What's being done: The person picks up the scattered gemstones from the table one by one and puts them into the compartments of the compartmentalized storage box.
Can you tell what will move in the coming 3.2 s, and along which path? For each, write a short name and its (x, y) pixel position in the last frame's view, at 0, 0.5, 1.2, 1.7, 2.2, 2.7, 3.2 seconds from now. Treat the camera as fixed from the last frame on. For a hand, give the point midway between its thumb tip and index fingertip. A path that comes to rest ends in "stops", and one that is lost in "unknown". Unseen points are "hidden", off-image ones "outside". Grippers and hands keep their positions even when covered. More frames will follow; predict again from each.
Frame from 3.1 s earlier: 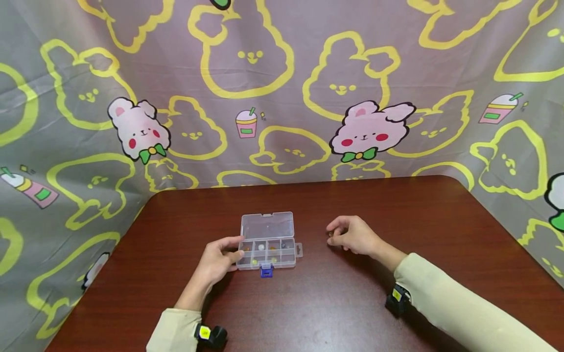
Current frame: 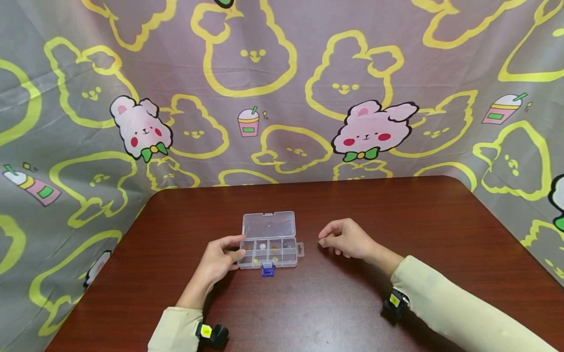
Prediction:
small pale gemstone: (319, 243) (310, 246) (296, 247) (290, 250) (285, 258) stops
right hand: (321, 244) (311, 247) (296, 250) (290, 252) (295, 250) (321, 245) (361, 236)

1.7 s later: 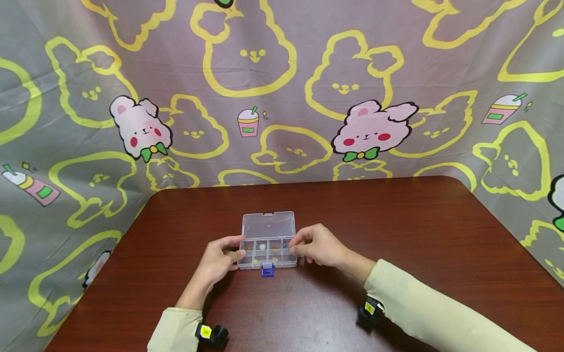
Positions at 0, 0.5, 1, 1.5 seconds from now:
right hand: (289, 252) (295, 251) (321, 245) (361, 236)

